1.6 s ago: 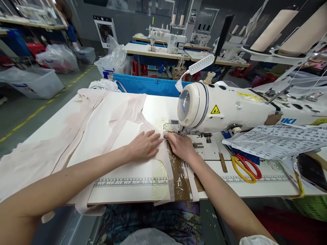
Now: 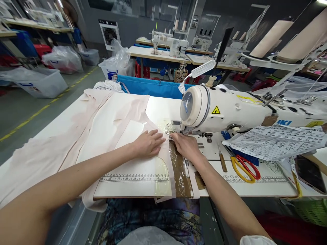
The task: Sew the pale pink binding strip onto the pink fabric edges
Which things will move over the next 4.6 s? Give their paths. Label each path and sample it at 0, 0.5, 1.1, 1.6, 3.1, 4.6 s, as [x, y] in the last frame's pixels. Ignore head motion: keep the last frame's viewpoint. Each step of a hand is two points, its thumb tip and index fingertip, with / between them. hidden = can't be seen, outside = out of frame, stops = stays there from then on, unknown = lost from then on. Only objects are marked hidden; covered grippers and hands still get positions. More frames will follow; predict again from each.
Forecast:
pale pink fabric piece with bound edge: [148, 159] [150, 151] [151, 149] [153, 155] [149, 155] hidden
left hand: [160, 148]/[165, 140] [161, 136]/[164, 134] [155, 130]/[156, 132] [159, 129]/[157, 127] [157, 133]/[157, 127] unknown
right hand: [175, 138]/[171, 138] [176, 142]/[172, 142] [187, 150]/[181, 141] [169, 141]/[167, 140] [175, 139]/[171, 142] [92, 169]/[88, 164]

